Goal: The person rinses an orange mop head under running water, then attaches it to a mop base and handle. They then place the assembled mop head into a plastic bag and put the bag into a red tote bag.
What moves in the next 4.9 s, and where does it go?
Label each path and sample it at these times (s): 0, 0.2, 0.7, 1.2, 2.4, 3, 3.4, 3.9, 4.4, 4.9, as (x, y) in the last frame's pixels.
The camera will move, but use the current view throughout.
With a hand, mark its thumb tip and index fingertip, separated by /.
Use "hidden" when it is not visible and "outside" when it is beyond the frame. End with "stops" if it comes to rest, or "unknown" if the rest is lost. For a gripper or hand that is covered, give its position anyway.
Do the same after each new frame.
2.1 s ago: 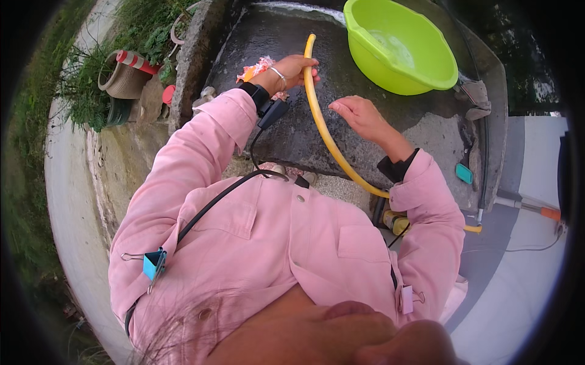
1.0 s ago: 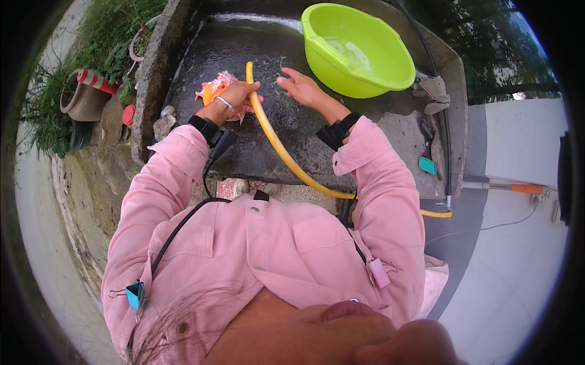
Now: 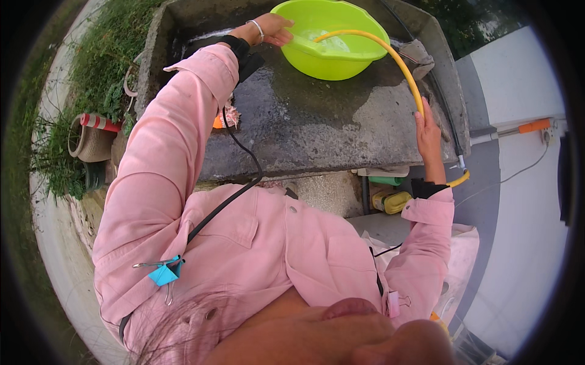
yellow garden hose: (402, 66) (394, 50) (390, 51) (383, 58) (366, 32) stops
crumpled grey rag: (167, 141) (167, 141) (167, 141) (169, 140) (177, 58) (198, 44) (196, 49) (195, 47) (198, 49) (201, 48)
left hand: (293, 22)/(291, 27) (247, 26)/(249, 30) (164, 95)/(166, 92) (171, 160)/(166, 140) (158, 140)/(145, 127) (158, 150)/(147, 131) stops
right hand: (419, 114)/(425, 98) (402, 98)/(407, 87) (392, 102)/(409, 90) (378, 110)/(399, 92) (184, 54)/(182, 51) (204, 47)/(202, 43) (199, 43)/(201, 42) (205, 47)/(199, 47) (205, 46)/(200, 44) (211, 48)/(203, 44)

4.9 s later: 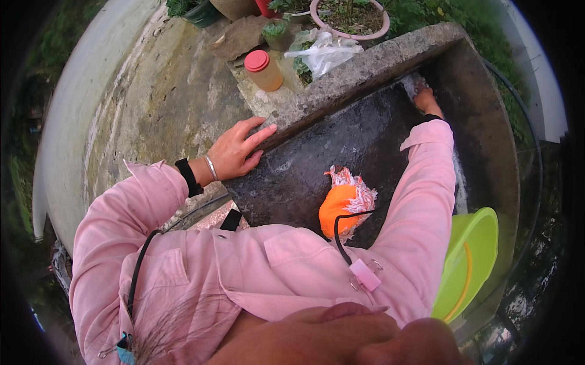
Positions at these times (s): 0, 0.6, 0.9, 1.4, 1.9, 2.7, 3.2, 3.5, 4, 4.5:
orange fringed mop head: (346, 204) (346, 204) (346, 204) (346, 204) (357, 212) (300, 198) (362, 229) (376, 200) (382, 218) (364, 243)
left hand: (257, 152)/(276, 126) (260, 151)/(276, 127) (261, 152)/(278, 126) (270, 148)/(280, 122) (278, 167)/(287, 130) (292, 223)/(303, 210) (350, 234)/(358, 225) (369, 206)/(387, 185) (370, 228)/(384, 189) (359, 251)/(372, 235)
right hand: (416, 98)/(417, 82) (422, 95)/(420, 79) (418, 95)/(416, 77) (386, 159)/(401, 146) (374, 220)/(378, 209) (318, 232)/(350, 194) (365, 225)/(360, 214) (369, 197)/(390, 179) (406, 251)/(414, 194) (354, 238)/(371, 224)

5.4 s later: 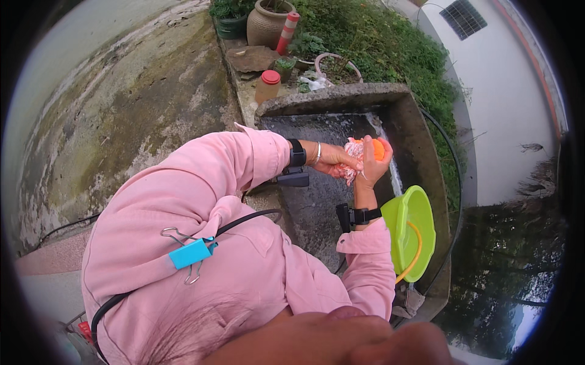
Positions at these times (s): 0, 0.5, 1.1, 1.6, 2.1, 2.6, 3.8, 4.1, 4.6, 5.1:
orange fringed mop head: (366, 153) (353, 178) (316, 122) (197, 87) (82, 160) (41, 209) hidden hidden hidden hidden
left hand: (360, 167)/(355, 170) (356, 191)/(355, 187) (302, 100)/(303, 93) (93, 252)/(93, 253) (113, 300)/(117, 301) (103, 321)/(108, 318) unknown
right hand: (367, 138)/(378, 138) (357, 169)/(354, 151) (302, 115)/(301, 113) (167, 116)/(175, 111) (77, 191)/(80, 188) (34, 207)/(36, 209) unknown

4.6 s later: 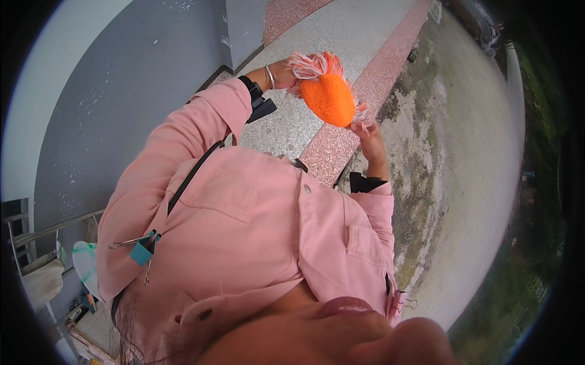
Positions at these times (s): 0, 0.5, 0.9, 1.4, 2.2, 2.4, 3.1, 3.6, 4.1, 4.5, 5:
orange fringed mop head: (327, 93) (329, 7) outside outside outside outside outside outside outside outside outside
left hand: (314, 80)/(321, 75) outside outside outside outside outside outside outside outside outside outside
right hand: (350, 127)/(356, 108) (361, 9)/(355, 6) outside outside outside outside outside outside outside outside outside

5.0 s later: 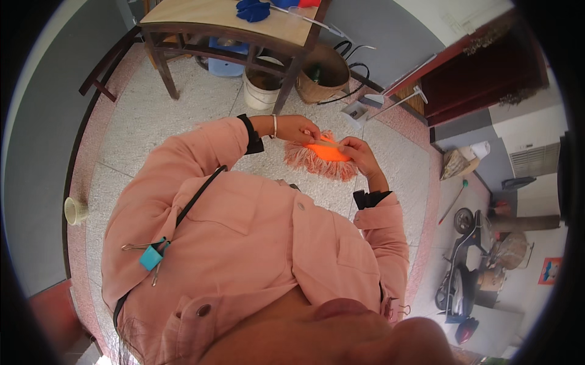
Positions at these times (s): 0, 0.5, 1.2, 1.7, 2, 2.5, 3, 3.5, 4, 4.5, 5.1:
orange fringed mop head: (323, 154) (345, 82) (362, 43) (302, 28) (246, 37) (255, 15) (269, 14) (291, 15) outside outside outside
round grey mop base with metal handle: (336, 31) (336, 31) (350, 7) outside outside outside outside (234, 5) (254, 14) (270, 19) (245, 24)
left hand: (312, 142)/(316, 141) (337, 73)/(338, 74) (357, 40)/(356, 39) (286, 23)/(285, 20) (220, 28)/(218, 23) (212, 21)/(210, 20) (231, 8)/outside (216, 2)/outside outside (256, 2)/outside (233, 4)/outside
right hand: (340, 147)/(339, 148) (358, 60)/(344, 71) (359, 16)/(352, 18) outside (248, 8)/(235, 9) outside outside outside outside outside outside

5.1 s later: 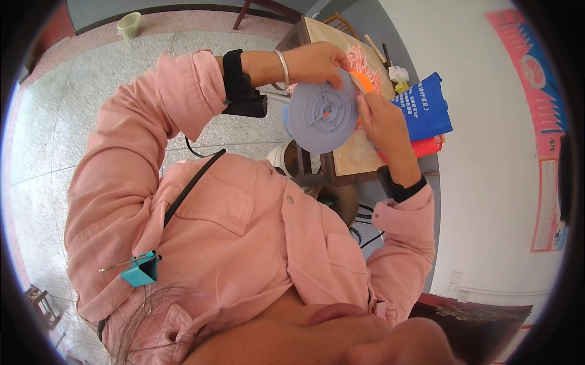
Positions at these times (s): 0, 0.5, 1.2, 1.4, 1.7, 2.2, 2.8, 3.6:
orange fringed mop head: (361, 78) (351, 64) (340, 59) (344, 57) (346, 57) (341, 55) (321, 55) (348, 33)
round grey mop base with metal handle: (323, 110) (322, 95) (321, 94) (320, 94) (320, 93) (321, 95) (323, 92) (359, 89)
left hand: (337, 87)/(345, 74) (327, 70)/(330, 56) (323, 67)/(323, 48) (324, 69)/(329, 56) (317, 60)/(327, 55) (329, 54)/(326, 41) (291, 62)/(287, 56) (309, 62)/(319, 48)
right hand: (361, 105)/(367, 101) (356, 101)/(361, 98) (343, 86)/(357, 78) (342, 85)/(355, 74) (342, 84)/(356, 74) (342, 85)/(355, 72) (346, 80)/(360, 65) (388, 75)/(396, 59)

